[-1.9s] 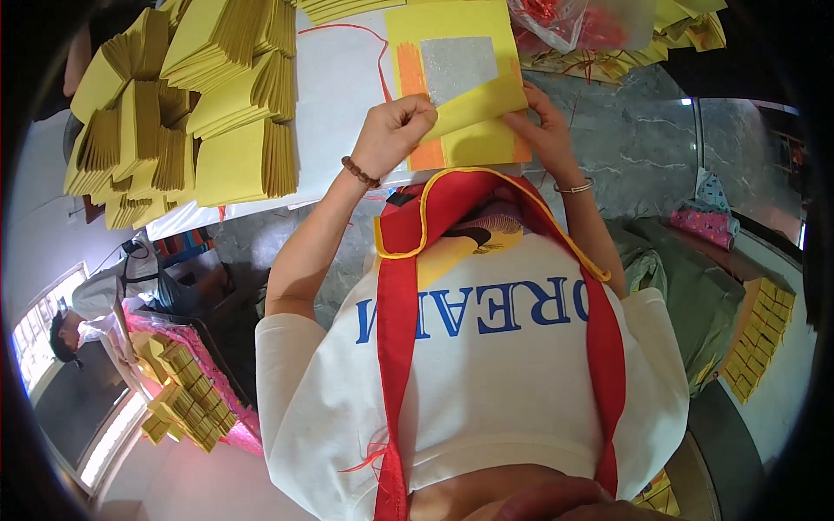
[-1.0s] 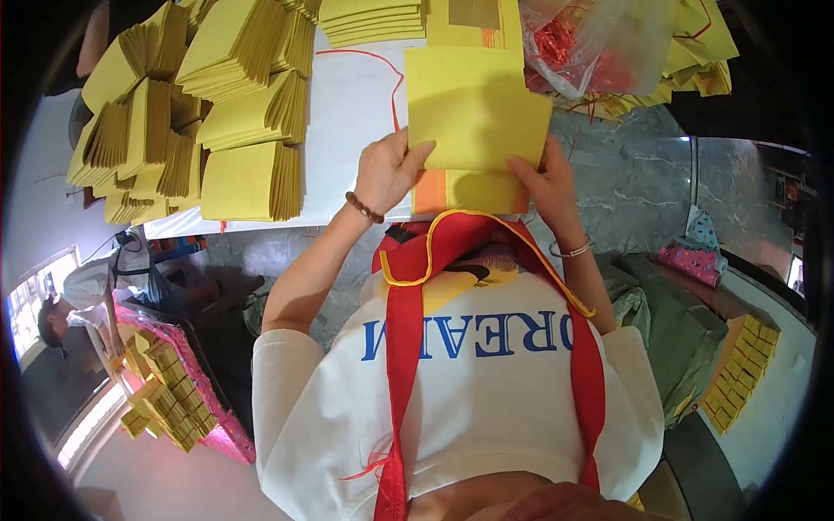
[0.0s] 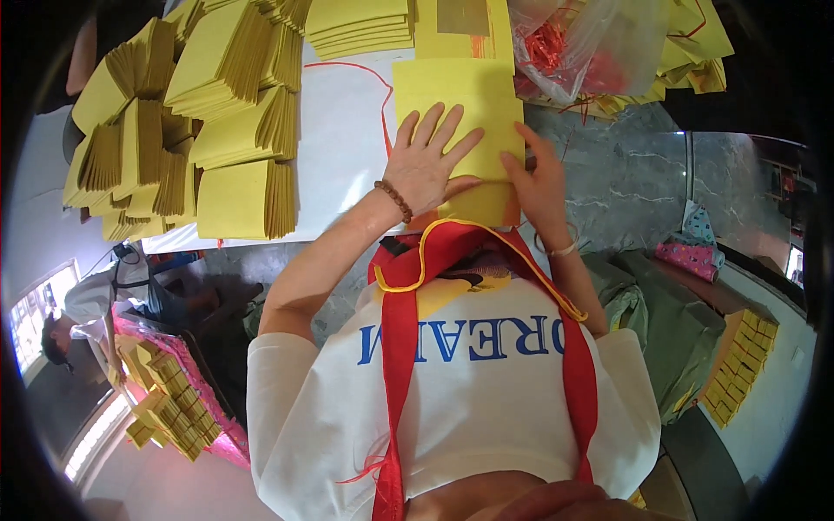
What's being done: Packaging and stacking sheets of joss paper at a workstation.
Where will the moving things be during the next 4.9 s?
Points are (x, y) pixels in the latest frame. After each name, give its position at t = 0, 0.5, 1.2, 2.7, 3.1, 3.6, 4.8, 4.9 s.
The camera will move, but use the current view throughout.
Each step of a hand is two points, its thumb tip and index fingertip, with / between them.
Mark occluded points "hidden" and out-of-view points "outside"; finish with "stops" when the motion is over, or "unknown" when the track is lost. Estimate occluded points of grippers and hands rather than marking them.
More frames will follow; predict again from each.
yellow joss paper sheet with silver foil: (459, 120) (459, 111) (364, 7) hidden hidden hidden outside outside
left hand: (475, 181)/(481, 133) (472, 184)/(485, 141) (357, 19)/outside (431, 196)/(455, 169) (437, 197)/(438, 185) (429, 176)/(430, 171) (417, 166)/(441, 146) (419, 167)/(442, 145)
right hand: (498, 163)/(507, 132) (485, 198)/(489, 155) (548, 166)/(541, 152) (509, 174)/(508, 160) (523, 165)/(508, 158) (505, 170)/(503, 154) (570, 161)/(580, 127) (546, 156)/(543, 128)

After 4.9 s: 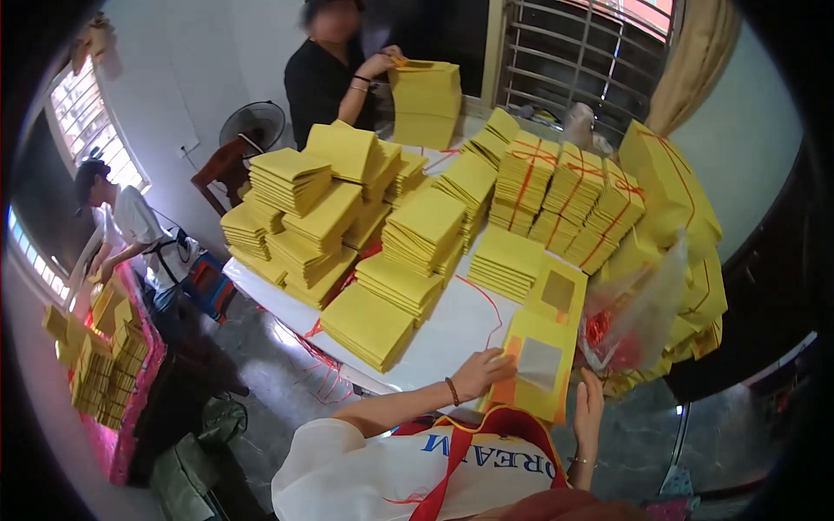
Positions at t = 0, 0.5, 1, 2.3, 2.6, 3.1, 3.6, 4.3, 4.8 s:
yellow joss paper sheet with silver foil: (534, 365) (534, 361) (534, 360) (534, 374) (530, 368) (528, 357) (534, 357) (507, 344) (511, 337)
left hand: (490, 379)/(514, 369) (489, 375)/(512, 367) (486, 374)/(511, 366) (500, 378)/(517, 368) (495, 381)/(509, 371) (485, 380)/(497, 374) (496, 370)/(508, 364) (471, 354)/(478, 344) (476, 355)/(481, 351)
right hand: (581, 386)/(583, 370) (578, 378)/(570, 371) (566, 389)/(565, 377) (555, 396)/(560, 384) (551, 397)/(561, 381) (668, 415)/(700, 432) (657, 404)/(690, 407) (592, 380)/(638, 336) (565, 382)/(572, 361)

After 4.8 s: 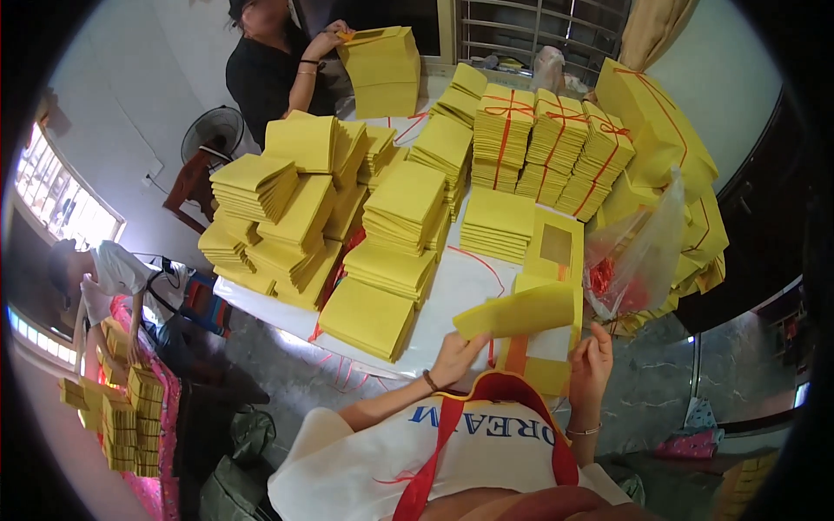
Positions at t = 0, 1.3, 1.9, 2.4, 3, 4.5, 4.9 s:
yellow joss paper sheet with silver foil: (517, 313) (545, 333) (596, 299) (560, 351) (556, 351) (542, 336) (538, 332)
left hand: (485, 338)/(489, 330) (515, 337)/(517, 334) (559, 332)/(568, 320) (520, 374)/(529, 367) (522, 376)/(530, 360) (511, 344)/(506, 343) (515, 333)/(506, 340)
right hand: (579, 353)/(583, 329) (568, 353)/(578, 338) (611, 335)/(625, 314) (598, 335)/(584, 324) (592, 320)/(573, 314) (564, 355)/(569, 340) (561, 354)/(567, 338)

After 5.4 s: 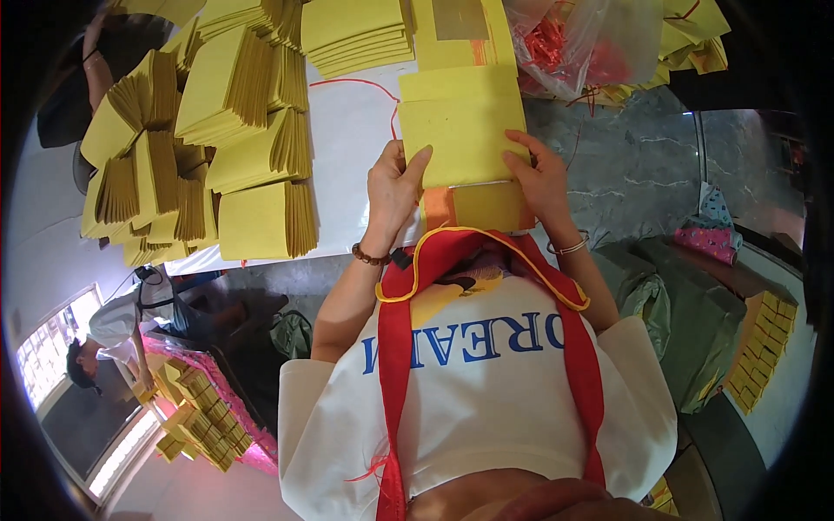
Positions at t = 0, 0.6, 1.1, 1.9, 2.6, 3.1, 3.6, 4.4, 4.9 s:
yellow joss paper sheet with silver foil: (463, 138) (463, 132) (465, 125) outside (352, 17) hidden hidden hidden hidden
stack of folded yellow joss paper: (357, 35) (357, 35) (357, 35) (357, 35) (357, 35) (355, 37) (354, 32) (384, 29) (384, 1)
left hand: (427, 151)/(422, 153) (493, 167)/(487, 118) (488, 184)/(491, 138) (340, 15)/outside (349, 30)/(346, 11) (327, 34)/(307, 36) (331, 30)/(339, 34) (379, 68)/(329, 31) (375, 46)/(335, 12)
right hand: (509, 155)/(508, 135) (507, 161)/(507, 137) (488, 203)/(496, 156) (566, 140)/(561, 124) (392, 16)/(403, 20) (395, 32)/(404, 21) (404, 33)/(408, 21) (427, 55)/(422, 3) (428, 18)/(417, 2)

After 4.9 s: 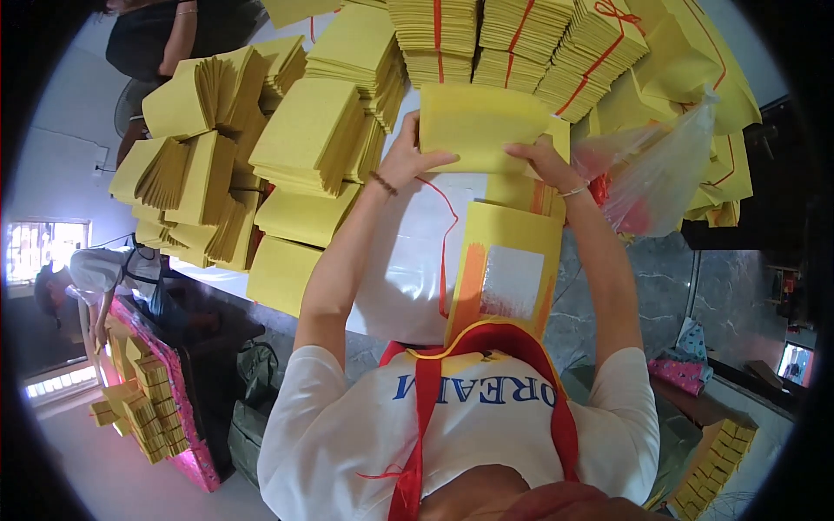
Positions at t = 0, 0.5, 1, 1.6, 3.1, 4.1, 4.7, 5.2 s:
stack of folded yellow joss paper: (482, 128) (453, 99) (466, 138) (454, 116) (439, 109) (431, 111) (432, 117) (432, 117)
left hand: (452, 160)/(427, 107) (459, 137)/(407, 91) (459, 177)/(426, 115) (450, 120)/(450, 116) (414, 120)/(412, 132) (408, 111)/(403, 128) (442, 262)/(447, 239) (442, 280)/(446, 260)
right hand: (505, 150)/(498, 125) (504, 149)/(499, 101) (474, 162)/(480, 115) (527, 118)/(499, 120) (460, 116)/(456, 114) (472, 98)/(470, 104) (578, 264)/(566, 244) (571, 288)/(553, 262)

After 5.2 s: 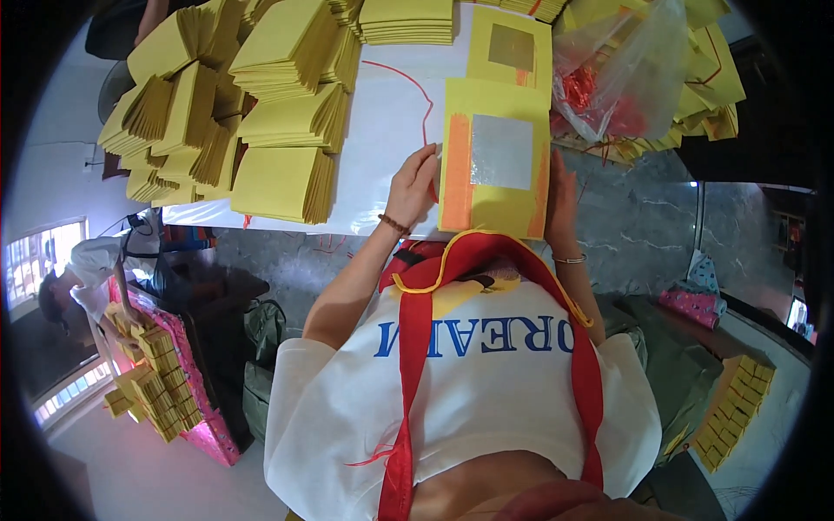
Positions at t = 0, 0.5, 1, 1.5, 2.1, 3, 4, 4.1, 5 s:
red tying string: (431, 103) (431, 103) (427, 109) (427, 145) (429, 116) stops
left hand: (434, 166)/(437, 150) (431, 157)/(435, 140) (425, 164)/(426, 143) (413, 215)/(418, 198) (411, 165)/(412, 145) (419, 168)/(427, 144) (453, 218)/(470, 199) (457, 219)/(469, 202) (454, 194)/(451, 193)
right hand: (572, 171)/(550, 150) (548, 163)/(532, 142) (546, 166)/(533, 147) (553, 166)/(534, 148) (550, 178)/(540, 152) (550, 191)/(533, 160) (546, 200)/(521, 189) (548, 198)/(520, 191) (534, 201)/(521, 186)

